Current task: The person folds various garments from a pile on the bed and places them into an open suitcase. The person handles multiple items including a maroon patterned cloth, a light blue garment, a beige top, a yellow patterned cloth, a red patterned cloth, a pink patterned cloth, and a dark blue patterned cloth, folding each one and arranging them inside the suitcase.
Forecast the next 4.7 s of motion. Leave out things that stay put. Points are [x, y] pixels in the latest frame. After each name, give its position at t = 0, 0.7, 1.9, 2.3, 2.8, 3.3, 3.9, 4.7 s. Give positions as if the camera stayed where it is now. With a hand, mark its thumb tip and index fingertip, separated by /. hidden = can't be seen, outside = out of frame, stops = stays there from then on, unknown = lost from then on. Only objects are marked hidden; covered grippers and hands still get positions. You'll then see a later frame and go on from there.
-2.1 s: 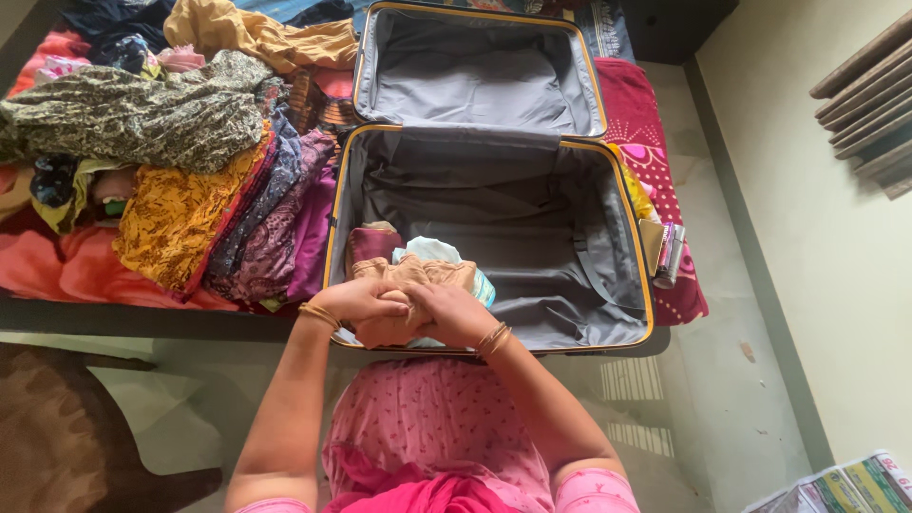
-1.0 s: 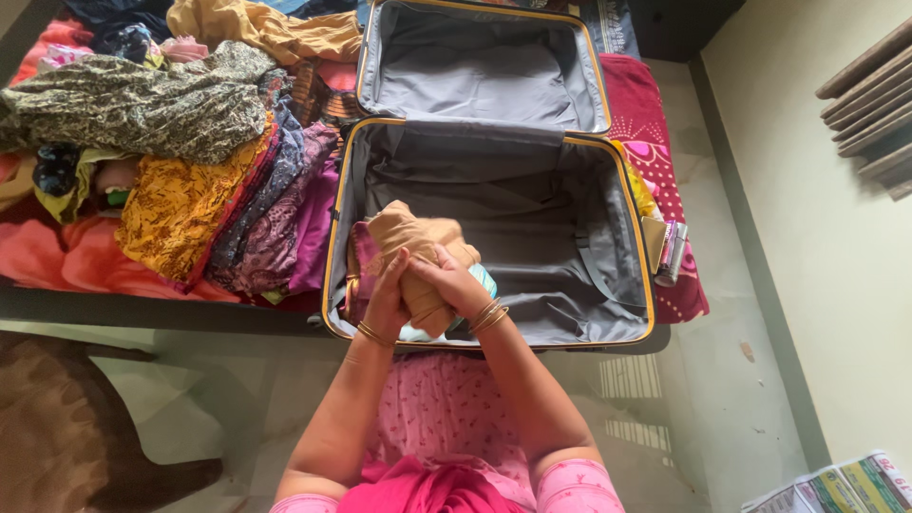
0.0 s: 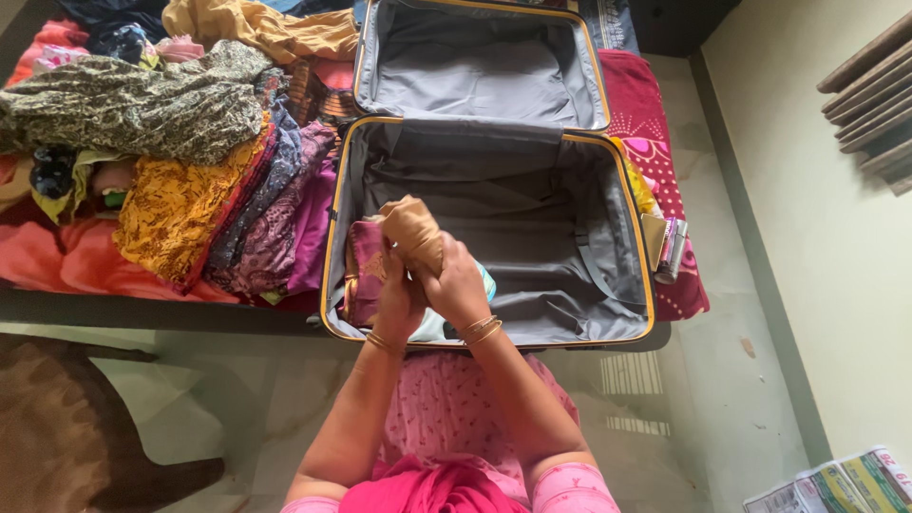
beige garment: [415, 242] [416, 252] [482, 281] [486, 271] [480, 317] stops
yellow patterned cloth: [182, 209] [182, 209] [182, 209] [182, 209] [192, 196] [219, 167] [253, 180] [472, 239]
left hand: [388, 256]/[396, 229] [398, 252]/[420, 246] [329, 234]/[334, 229] [255, 211]/[235, 193] [210, 247]/[190, 226] [264, 195]/[247, 203] [266, 241]/[274, 215] [418, 345]/[417, 258]
right hand: [419, 265]/[439, 228] [422, 259]/[431, 235] [466, 296]/[485, 299] [446, 276]/[458, 267] [431, 265]/[433, 257] [410, 270]/[407, 264] [399, 276]/[393, 271] [483, 213]/[469, 194]

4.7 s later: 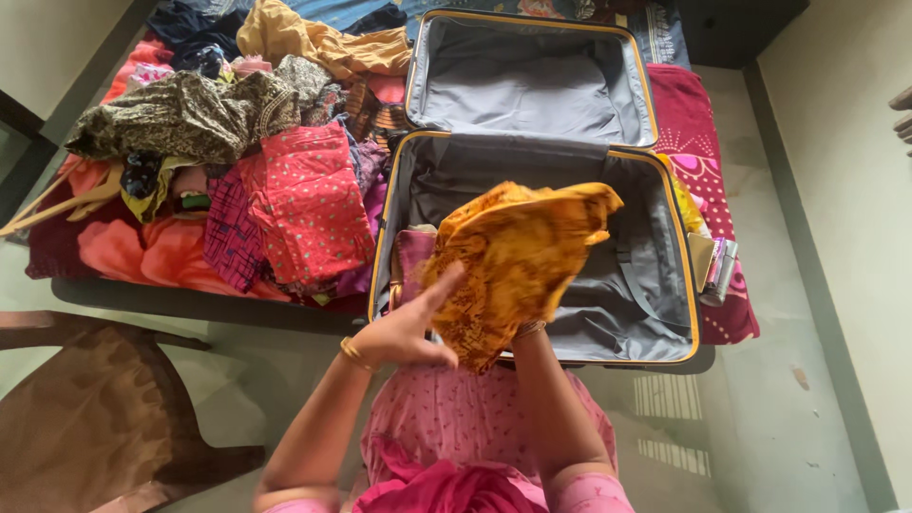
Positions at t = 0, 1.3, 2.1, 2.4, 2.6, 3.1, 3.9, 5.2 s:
yellow patterned cloth: [510, 264] [467, 251] [458, 232] [453, 241] [451, 256] [378, 223] [464, 257] [466, 266]
left hand: [453, 360]/[455, 274] [432, 243]/[441, 227] [431, 266]/[412, 188] [431, 294]/[404, 204] [442, 275]/[428, 224] [340, 232]/[325, 199] [473, 302]/[425, 261] [447, 314]/[422, 279]
right hand: [522, 231]/[509, 211] [475, 277]/[478, 221] [429, 275]/[455, 197] [448, 266]/[442, 219] [442, 278]/[444, 217] [469, 261]/[470, 247] [473, 352]/[498, 272] [460, 345]/[447, 309]

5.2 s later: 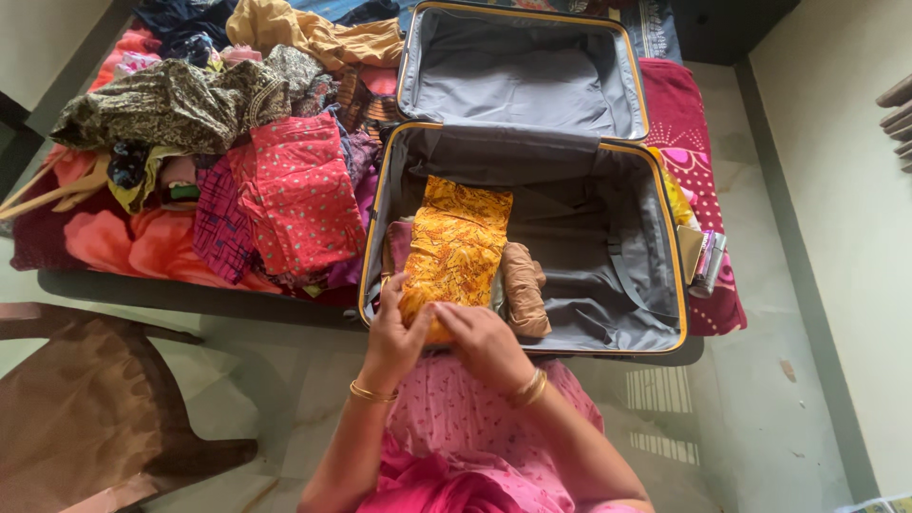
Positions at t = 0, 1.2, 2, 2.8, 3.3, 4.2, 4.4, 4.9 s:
yellow patterned cloth: [453, 256] [451, 259] [454, 251] [453, 249] [454, 240] [455, 233] [455, 234] [452, 251]
left hand: [436, 307]/[410, 271] [421, 302]/[419, 313] [427, 318]/[428, 309] [434, 304]/[433, 289] [433, 299]/[422, 262] [426, 288]/[426, 252] [427, 281]/[410, 235] [438, 309]/[442, 274]
right hand: [449, 337]/[435, 301] [423, 349]/[430, 305] [439, 348]/[436, 291] [445, 327]/[441, 282] [446, 303]/[448, 281] [446, 284]/[434, 250] [438, 277]/[438, 246] [443, 315]/[457, 292]

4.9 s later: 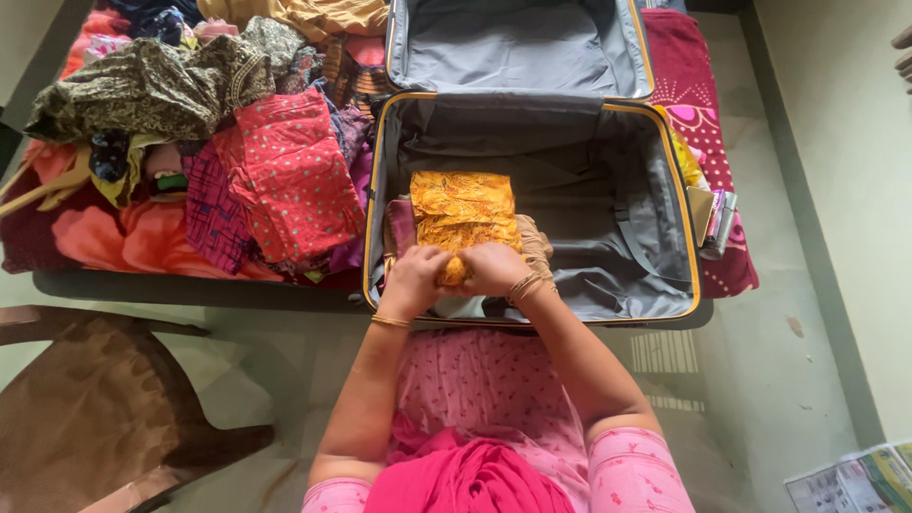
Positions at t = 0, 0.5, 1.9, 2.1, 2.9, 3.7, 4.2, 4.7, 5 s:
yellow patterned cloth: [462, 228] [446, 243] [479, 239] [484, 239] [513, 216] [505, 228] [498, 234] [528, 242] [592, 224]
left hand: [452, 287]/[453, 252] [463, 279]/[444, 239] [468, 269]/[456, 248] [468, 261]/[450, 238] [445, 251]/[461, 241] [421, 257]/[450, 242] [422, 272]/[443, 254] [470, 265]/[468, 240] [508, 277]/[486, 251]
right hand: [457, 293]/[469, 269] [474, 296]/[469, 255] [474, 276]/[472, 247] [473, 299]/[484, 247] [462, 258]/[479, 241] [461, 277]/[471, 241] [470, 270]/[476, 249] [483, 287]/[486, 234] [527, 261]/[543, 221]

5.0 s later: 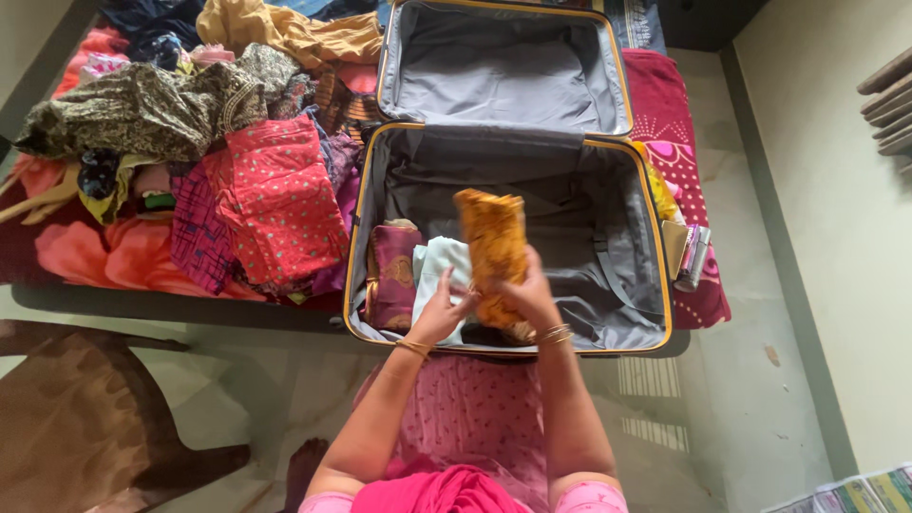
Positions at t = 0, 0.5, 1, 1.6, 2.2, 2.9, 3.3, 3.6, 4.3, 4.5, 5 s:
yellow patterned cloth: [493, 254] [540, 262] [517, 291] [511, 279] [512, 247] stops
red dotted cloth: [278, 201] [278, 201] [278, 201] [278, 201] [275, 195] [280, 150] [436, 269] [458, 284] [464, 290] [465, 291] [536, 257]
left hand: [471, 294]/[452, 268] [484, 264]/[480, 260] [484, 280]/[474, 255] [478, 274]/[472, 253] [321, 244]/[318, 219] [295, 190]/[283, 175] [450, 342]/[463, 330] [435, 270]/[436, 273] [418, 250]/[430, 245] [404, 248]/[431, 256] [419, 247]/[421, 232]
right hand: [486, 280]/[504, 241] [528, 278]/[559, 261] [502, 321]/[493, 312] [475, 292]/[506, 259] [459, 279]/[477, 243] [432, 270]/[433, 251] [484, 254]/[480, 238] [491, 285]/[498, 252] [426, 296]/[464, 251] [441, 275]/[448, 252] [577, 253]/[564, 235]

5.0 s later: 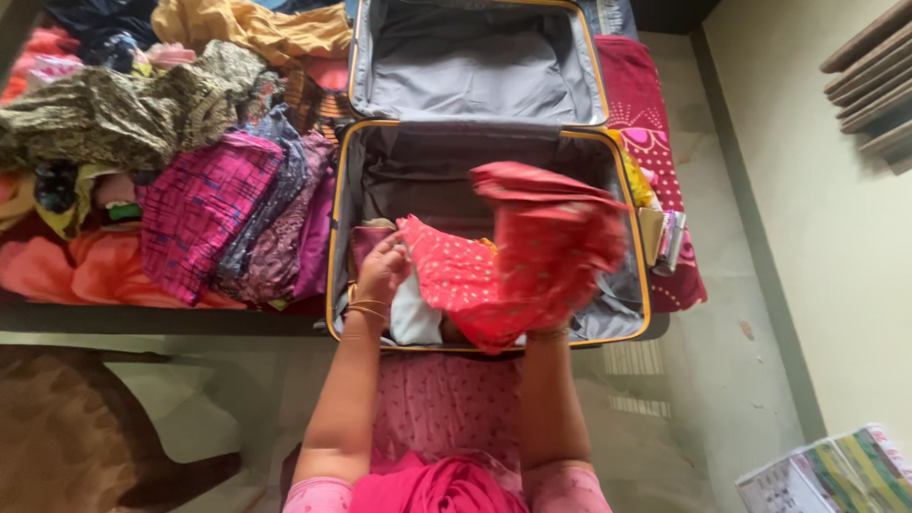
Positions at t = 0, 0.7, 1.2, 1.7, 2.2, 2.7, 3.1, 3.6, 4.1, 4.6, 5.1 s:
red dotted cloth: [520, 256] [452, 215] [437, 256] [447, 262] [446, 264] [447, 252] [444, 245] [447, 237] [446, 235] [447, 229] [452, 215]
left hand: [402, 248]/[403, 232] [304, 255]/[325, 220] [425, 379]/[432, 330] [398, 361]/[407, 342] [401, 318]/[415, 309] [425, 339]/[422, 302] [416, 290]/[418, 298] [425, 302]/[425, 283] [412, 262]/[416, 266] [417, 278]/[410, 255] [422, 266]/[387, 225]
right hand: [561, 250]/[548, 232] [634, 230]/[620, 211] [420, 345]/[411, 307] [466, 349]/[451, 338] [430, 370]/[421, 314] [427, 320]/[430, 309] [426, 318]/[427, 283] [431, 302]/[436, 292] [435, 310]/[424, 271] [435, 300]/[437, 257] [449, 252]/[449, 225]

